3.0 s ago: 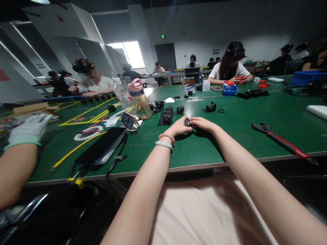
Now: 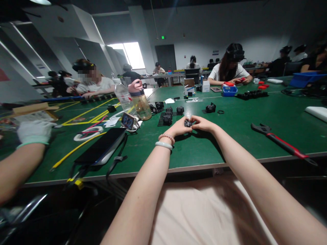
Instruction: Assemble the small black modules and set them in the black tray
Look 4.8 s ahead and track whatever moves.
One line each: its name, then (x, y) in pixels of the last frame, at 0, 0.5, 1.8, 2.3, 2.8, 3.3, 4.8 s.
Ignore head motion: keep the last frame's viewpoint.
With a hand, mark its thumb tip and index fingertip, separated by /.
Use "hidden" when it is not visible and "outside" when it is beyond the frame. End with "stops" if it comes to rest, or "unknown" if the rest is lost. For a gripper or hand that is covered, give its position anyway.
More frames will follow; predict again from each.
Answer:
left hand: (192, 130)/(190, 122) (192, 130)/(191, 122) (187, 123)/(191, 121) (188, 123)/(191, 121) (190, 129)/(192, 121) (187, 126)/(189, 120) (190, 131)/(190, 122)

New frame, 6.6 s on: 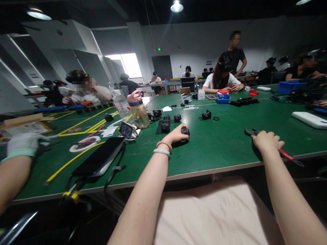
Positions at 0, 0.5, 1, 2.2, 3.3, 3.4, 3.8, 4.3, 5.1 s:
adjustable wrench with red and black handle: (273, 146) (269, 144) (261, 142) (224, 134) (209, 129) (209, 129) (207, 130) (206, 131) (205, 132)
left hand: (188, 138)/(188, 129) (188, 138)/(188, 129) (188, 138)/(188, 129) (188, 138)/(188, 130) (189, 134)/(190, 128) (189, 135)/(191, 128) (190, 135)/(193, 129) (188, 129)/(192, 128) (190, 128)/(195, 131)
right hand: (252, 134)/(262, 135) (250, 134)/(262, 135) (243, 135)/(253, 134) (211, 133)/(214, 130) (206, 131)/(203, 126) (207, 131)/(203, 126) (206, 132)/(202, 128) (205, 133)/(201, 130) (204, 134)/(200, 132)

